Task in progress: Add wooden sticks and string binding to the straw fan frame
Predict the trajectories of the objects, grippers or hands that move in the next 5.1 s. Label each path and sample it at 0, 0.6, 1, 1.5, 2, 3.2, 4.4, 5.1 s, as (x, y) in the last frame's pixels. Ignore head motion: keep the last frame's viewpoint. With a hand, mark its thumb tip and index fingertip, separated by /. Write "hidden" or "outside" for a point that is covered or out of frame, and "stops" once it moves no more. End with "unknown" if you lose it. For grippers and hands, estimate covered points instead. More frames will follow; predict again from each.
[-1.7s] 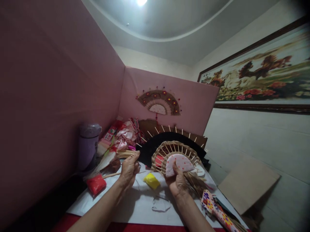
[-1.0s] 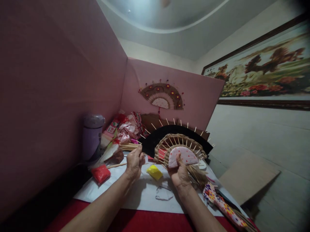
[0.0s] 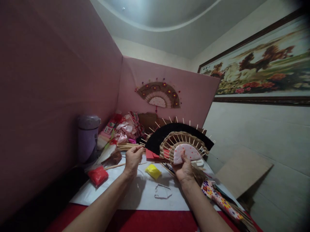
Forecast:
black and straw woven fan: (181, 141) (179, 142) (177, 141) (177, 143) (175, 144) (181, 140) stops
thin black string: (142, 152) (139, 158) (135, 159) (135, 158) (136, 157) (145, 152) (144, 152) (142, 157)
left hand: (146, 147)/(144, 148) (146, 147)/(145, 147) (142, 147)/(142, 146) (141, 147)/(141, 148) (144, 147)/(142, 149) (147, 146)/(144, 152) (147, 147)/(144, 148) (145, 145)/(138, 152)

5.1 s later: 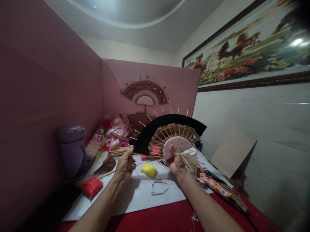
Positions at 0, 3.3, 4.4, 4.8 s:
black and straw woven fan: (171, 134) (162, 140) (158, 145) (156, 147)
left hand: (135, 147)/(129, 155) (140, 152)/(139, 152) (130, 148)/(131, 150) (130, 149)/(131, 149)
right hand: (170, 145)/(170, 144) (171, 146)/(169, 144) (167, 147)/(165, 147) (168, 148)/(165, 148)

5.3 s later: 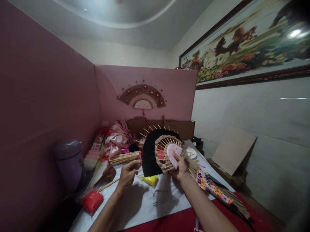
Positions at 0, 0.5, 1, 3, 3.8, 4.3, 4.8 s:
black and straw woven fan: (161, 150) (156, 155) (153, 160) (156, 167) (154, 172) (155, 169) (158, 160)
thin black string: (139, 168) (135, 165) (133, 166) (132, 165) (130, 170) (130, 166) (135, 156)
left hand: (141, 167)/(142, 164) (139, 163)/(139, 165) (132, 163)/(133, 162) (133, 162)/(133, 163) (130, 160)/(127, 164) (133, 162)/(128, 167) (136, 161)/(137, 164)
right hand: (171, 152)/(167, 150) (168, 153)/(162, 153) (166, 156)/(161, 156) (169, 161)/(166, 156) (168, 168)/(162, 168) (169, 166)/(163, 167) (171, 157)/(167, 157)

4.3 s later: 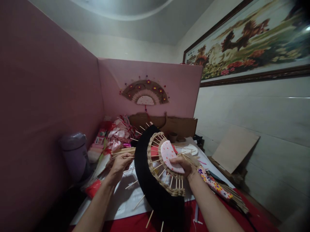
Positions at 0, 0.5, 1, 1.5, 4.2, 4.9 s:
black and straw woven fan: (156, 164) (160, 155) (161, 143) (172, 134) (144, 159) (135, 159)
thin black string: (132, 160) (137, 151) (151, 159) (168, 169) hidden (162, 147)
left hand: (135, 156)/(130, 160) (138, 155)/(139, 158) unknown
right hand: (170, 162)/(164, 162) (173, 153)/(169, 152) (172, 147)/(167, 146) (179, 143)/(169, 140) unknown

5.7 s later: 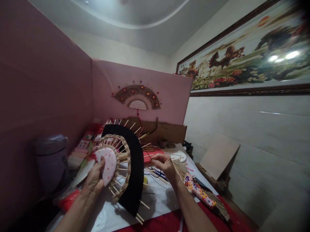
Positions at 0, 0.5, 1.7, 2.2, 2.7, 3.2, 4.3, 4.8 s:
black and straw woven fan: (122, 164) (123, 161) (121, 156) (121, 153) (124, 154) (122, 153) (120, 150) (121, 150)
thin black string: (149, 157) (146, 161) (146, 167) (147, 168) (149, 171) (149, 177) (148, 182) (147, 184)
left hand: (107, 160)/(108, 155) (106, 159)/(106, 153) (109, 159)/(105, 151) (106, 158)/(103, 150) (110, 159)/(110, 152) (108, 159)/(106, 151) stops
right hand: (152, 161)/(152, 162) (146, 166)/(146, 166) (147, 167)/(145, 169) (151, 170)/(150, 172) (154, 177)/(149, 178) (152, 185)/(149, 186) (152, 191)/(147, 190) (151, 192)/(147, 190)

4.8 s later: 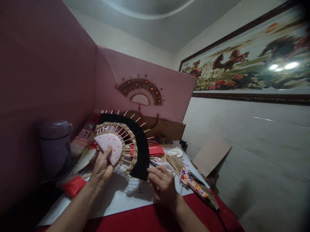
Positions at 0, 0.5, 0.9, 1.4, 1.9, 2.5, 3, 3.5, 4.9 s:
thin black string: (148, 174) (149, 173) (149, 174) (149, 174) (149, 170) (152, 171) (153, 170) (151, 169) (154, 168)
right hand: (152, 181)/(147, 179) (153, 181)/(149, 179) (152, 180)/(149, 179) (151, 182)/(151, 183) (152, 182)/(151, 183) (158, 183)/(154, 179) (160, 184)/(156, 180) (157, 189)/(153, 185) (157, 172)/(155, 173)

